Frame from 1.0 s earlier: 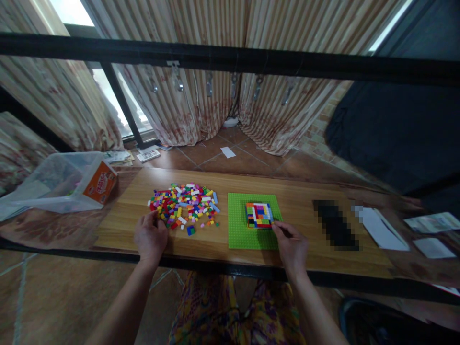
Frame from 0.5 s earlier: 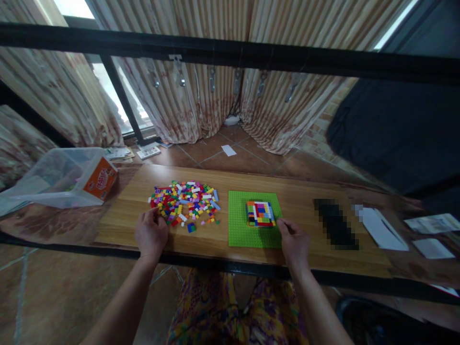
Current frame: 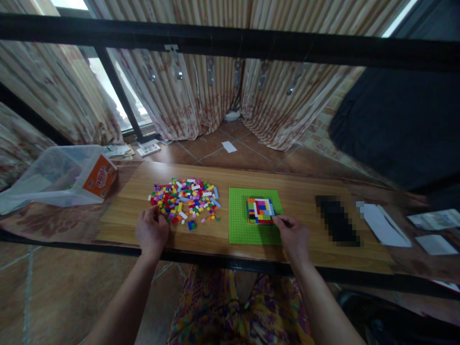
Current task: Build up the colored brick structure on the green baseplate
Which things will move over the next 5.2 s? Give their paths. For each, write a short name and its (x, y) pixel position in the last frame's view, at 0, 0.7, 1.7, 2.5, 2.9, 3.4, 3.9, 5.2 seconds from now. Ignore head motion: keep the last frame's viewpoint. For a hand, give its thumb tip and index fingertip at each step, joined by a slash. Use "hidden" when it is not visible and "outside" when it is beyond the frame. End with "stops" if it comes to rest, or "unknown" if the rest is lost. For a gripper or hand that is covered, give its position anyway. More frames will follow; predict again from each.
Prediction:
small orange brick: hidden hidden hidden hidden hidden (205, 215) (279, 218) (270, 217)
right hand: (274, 216)/(274, 219) (283, 219)/(281, 221) (212, 215)/(208, 215) (203, 214)/(200, 214) (203, 214)/(200, 213) (207, 216)/(204, 218) (281, 219)/(278, 217) (270, 218)/(268, 219)

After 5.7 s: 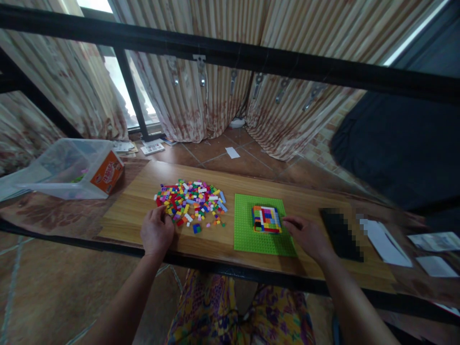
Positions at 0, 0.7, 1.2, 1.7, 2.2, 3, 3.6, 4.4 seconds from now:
green baseplate with brick structure: (263, 222) (263, 222) (263, 222) (266, 224) (283, 225) (273, 226) (264, 231) (264, 231)
right hand: (284, 222)/(281, 222) (276, 222)/(276, 222) (286, 214)/(283, 213) (263, 236)/(261, 205) (271, 222)/(293, 214) (259, 206)/(260, 212) (248, 209)/(251, 216) (191, 233)/(196, 226)

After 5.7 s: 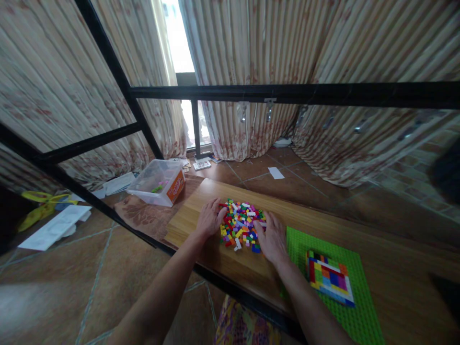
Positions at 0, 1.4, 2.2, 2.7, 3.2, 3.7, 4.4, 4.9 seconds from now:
long light blue brick: hidden (266, 237) (268, 236) (269, 238) (276, 234) (328, 249) (319, 251) (318, 252)
left hand: (224, 209)/(222, 200) (251, 272)/(240, 232) (254, 252)/(246, 230) (252, 249)/(246, 234) stops
right hand: (257, 222)/(264, 213) (270, 243)/(267, 244) (270, 241)/(266, 238) (270, 244)/(268, 237) (281, 244)/(275, 239) (341, 253)/(327, 251) (328, 252)/(318, 256) (327, 253)/(318, 259)

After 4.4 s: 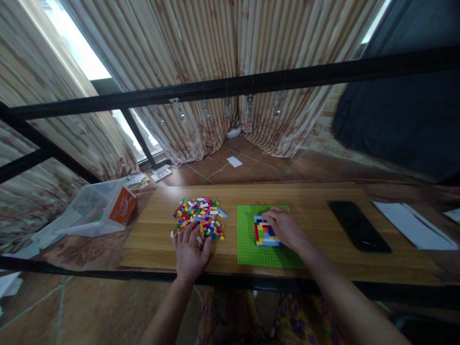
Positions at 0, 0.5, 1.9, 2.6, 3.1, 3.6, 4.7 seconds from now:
left hand: (209, 238)/(202, 229) (209, 239)/(202, 229) (202, 239)/(202, 229) (190, 243)/(190, 226) (192, 242)/(193, 228) (192, 242)/(194, 228) unknown
right hand: (265, 215)/(261, 221) (265, 216)/(262, 224) (256, 216)/(256, 222) (217, 222)/(213, 221) (211, 223)/(211, 224) (223, 216)/(223, 216) (215, 220)/(220, 219)

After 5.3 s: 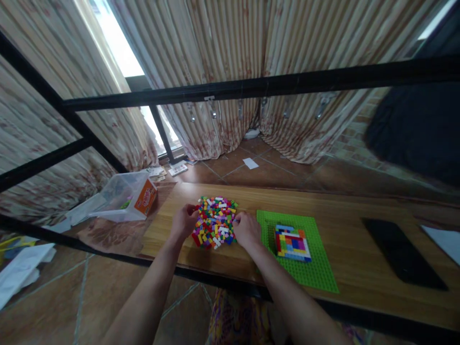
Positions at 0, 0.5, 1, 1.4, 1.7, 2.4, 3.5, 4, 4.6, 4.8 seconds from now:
long light blue brick: (241, 225) (247, 230) (311, 270) (343, 273) (344, 274) (325, 262) (317, 255) (323, 247) (318, 240) (312, 242)
long red brick: (196, 208) (224, 225) (267, 237) (288, 230) (284, 229) (289, 232) (297, 230) stops
left hand: (199, 212)/(199, 211) (229, 231)/(227, 227) (264, 240)/(270, 239) (284, 231)/(290, 230) (281, 229)/(286, 226) (273, 228)/(274, 219) (294, 230)/(295, 231) (297, 231)/(298, 234) stops
right hand: (236, 221)/(235, 221) (247, 221)/(244, 218) (313, 269)/(309, 261) (351, 278)/(346, 273) (353, 279)/(349, 274) (330, 254)/(320, 246) (319, 243)/(311, 234) (327, 241)/(320, 242) (310, 227)/(312, 234) (302, 225)/(303, 230)

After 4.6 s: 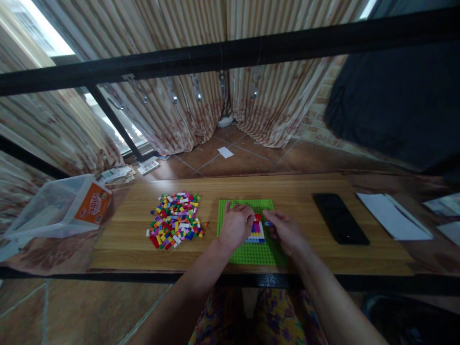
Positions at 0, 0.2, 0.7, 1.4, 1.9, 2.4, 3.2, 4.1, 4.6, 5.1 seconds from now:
long light blue brick: (268, 223) (264, 227) (280, 219) (246, 228) (243, 230) (242, 220) stops
left hand: (252, 217)/(254, 221) (252, 217)/(254, 221) (238, 216)/(241, 207) (240, 230)/(245, 223) (238, 232)/(243, 229) (235, 221)/(239, 221) (235, 220)/(240, 221) (207, 254)/(211, 248) (160, 259)/(162, 251) (160, 248)/(156, 239)
right hand: (261, 212)/(266, 218) (254, 212)/(258, 215) (279, 210)/(277, 215) (251, 228)/(248, 227) (250, 233)/(246, 231) (248, 220)/(247, 220) (249, 216)/(252, 216) (278, 228)/(277, 225) (222, 259)/(222, 256) (218, 267)/(217, 266)

